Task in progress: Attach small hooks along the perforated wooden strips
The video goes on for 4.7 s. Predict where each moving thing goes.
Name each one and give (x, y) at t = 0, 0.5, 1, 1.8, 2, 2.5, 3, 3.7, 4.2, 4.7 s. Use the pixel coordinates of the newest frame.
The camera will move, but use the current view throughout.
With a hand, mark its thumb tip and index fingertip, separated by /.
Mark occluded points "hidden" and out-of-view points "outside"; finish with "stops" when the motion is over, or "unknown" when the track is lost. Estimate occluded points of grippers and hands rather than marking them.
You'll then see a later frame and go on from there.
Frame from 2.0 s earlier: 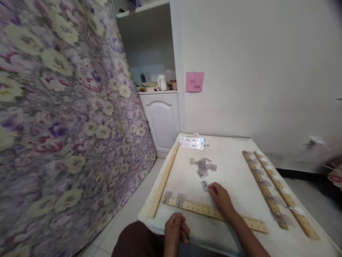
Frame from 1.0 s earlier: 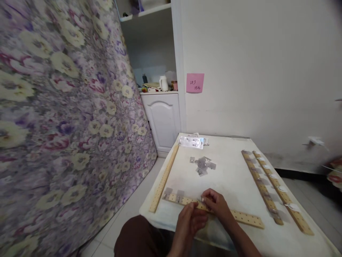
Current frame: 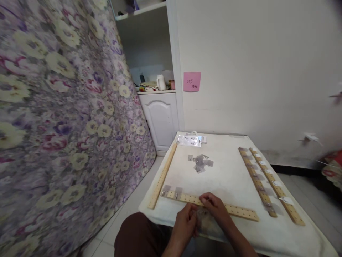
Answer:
clear adhesive hook: (200, 212) (200, 216) (201, 208) (194, 199) (191, 197) stops
left hand: (197, 215)/(199, 213) (198, 206)/(197, 205) (197, 208)/(199, 214) (194, 201)/(194, 210) (191, 200)/(191, 208) (190, 201)/(190, 207) (189, 200)/(190, 207) stops
right hand: (202, 201)/(200, 202) (199, 210)/(201, 211) (203, 200)/(204, 201) (198, 197)/(196, 194) (196, 197)/(193, 193) (195, 195)/(192, 192) stops

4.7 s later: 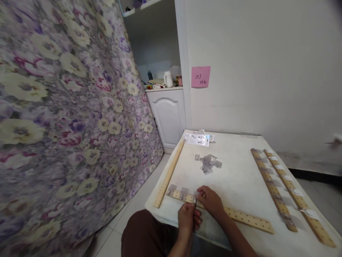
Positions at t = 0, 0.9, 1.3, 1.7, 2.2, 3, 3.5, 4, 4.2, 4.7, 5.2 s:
clear adhesive hook: hidden hidden hidden hidden (205, 169) (214, 181) (216, 193) (216, 193) (216, 192) (223, 196) (223, 198)
clear adhesive hook: hidden hidden hidden hidden hidden hidden (218, 190) (221, 192) (222, 190) (229, 191) (230, 189)
left hand: (195, 200)/(195, 209) (194, 199)/(195, 209) (195, 199)/(194, 208) (195, 199)/(194, 208) (193, 202)/(194, 209) (198, 206)/(198, 211) (221, 206)/(215, 194) (221, 196)/(220, 196) (222, 195)/(221, 195) (226, 195)/(225, 198) (225, 200)/(221, 201)
right hand: (199, 197)/(199, 193) (198, 197)/(199, 192) (198, 197)/(198, 191) (198, 196)/(198, 193) (209, 173)/(206, 172) (215, 179)/(215, 181) (220, 187)/(221, 189) (231, 191)/(230, 191) (228, 195)/(228, 197) (234, 190)/(236, 193) (230, 201)/(229, 203)

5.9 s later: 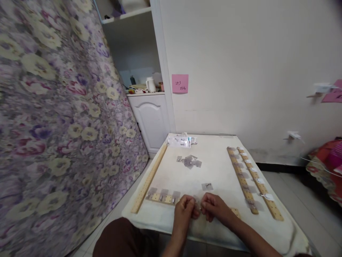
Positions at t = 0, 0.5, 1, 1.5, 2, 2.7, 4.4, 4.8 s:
clear adhesive hook: (198, 205) (197, 206) (197, 204) (201, 205) (199, 205) (187, 202) stops
left hand: (195, 199)/(195, 204) (193, 203)/(191, 208) (197, 206)/(193, 211) (200, 207)/(198, 213) (200, 211)/(198, 213) (189, 206)/(188, 212) stops
right hand: (201, 203)/(204, 206) (199, 202)/(199, 198) (201, 198)/(201, 197) (201, 200)/(201, 193) (199, 199)/(201, 201) (189, 197)/(189, 199) (188, 202)/(189, 197) (188, 202)/(189, 198)

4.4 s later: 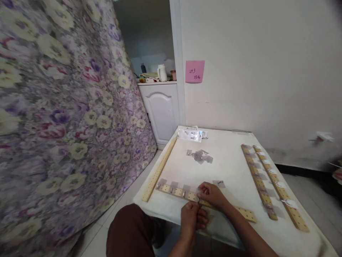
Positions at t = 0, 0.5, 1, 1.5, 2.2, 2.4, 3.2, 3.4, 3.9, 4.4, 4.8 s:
clear adhesive hook: (219, 184) (219, 184) (219, 184) (219, 184) (219, 182) (218, 183) (216, 206) (216, 208) (213, 208) (215, 205) (214, 201)
left hand: (199, 203)/(200, 207) (199, 202)/(200, 207) (199, 201)/(199, 206) (201, 199)/(199, 206) (200, 203)/(200, 208) (201, 202)/(200, 208) (212, 204)/(215, 205) (218, 209)/(215, 209) (215, 207)/(213, 208) (218, 209)/(215, 212) (215, 204)/(214, 210)
right hand: (199, 196)/(199, 191) (199, 196)/(200, 192) (199, 197)/(198, 188) (199, 195)/(198, 189) (226, 184)/(221, 179) (224, 184)/(221, 183) (222, 204)/(217, 205) (224, 205)/(217, 205) (221, 200)/(217, 192) (218, 198)/(216, 197) (216, 195)/(213, 194)

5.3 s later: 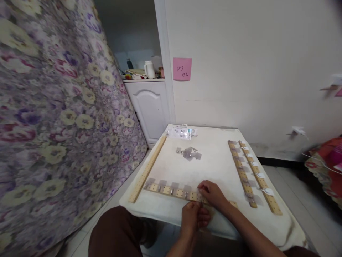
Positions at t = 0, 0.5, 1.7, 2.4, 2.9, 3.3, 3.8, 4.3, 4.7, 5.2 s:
clear adhesive hook: hidden hidden hidden hidden hidden hidden hidden (190, 158) (203, 173) (201, 185)
clear adhesive hook: hidden hidden hidden hidden hidden hidden hidden (188, 156) (201, 168) (203, 167)
left hand: (201, 200)/(202, 206) (200, 199)/(201, 206) (199, 198)/(201, 205) (200, 198)/(201, 205) (201, 198)/(202, 205) (199, 198)/(202, 206) (198, 202)/(198, 208) (200, 206)/(198, 209) (198, 207)/(197, 208) (201, 197)/(199, 195)
right hand: (202, 191)/(199, 190) (204, 194)/(200, 189) (202, 198)/(200, 189) (202, 198)/(200, 189) (202, 198)/(200, 190) (204, 191)/(201, 188) (200, 169)/(198, 169) (192, 160)/(188, 158) (206, 173)/(204, 174) (209, 189)/(204, 190)

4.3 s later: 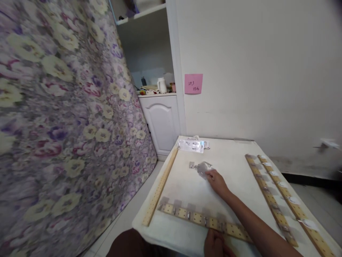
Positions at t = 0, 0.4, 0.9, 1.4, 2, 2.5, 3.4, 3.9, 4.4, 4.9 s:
clear adhesive hook: (206, 174) (224, 193) (226, 210) (227, 227) (241, 231) (243, 228) (242, 225) stops
clear adhesive hook: (203, 171) (218, 185) (220, 184) stops
left hand: (225, 236)/(223, 239) (223, 238)/(221, 238) (228, 226)/(223, 222) (227, 223)/(227, 224) (238, 231)/(238, 238) (249, 242)/(249, 244) (243, 233)/(247, 241) stops
right hand: (210, 177)/(205, 174) (229, 194)/(226, 194) (236, 216)/(230, 216) (234, 229)/(231, 229) (238, 222)/(239, 222) (241, 221)/(241, 220) (243, 220)/(244, 221) (243, 220)/(243, 221) (244, 223)/(241, 219) (246, 228)/(242, 219)

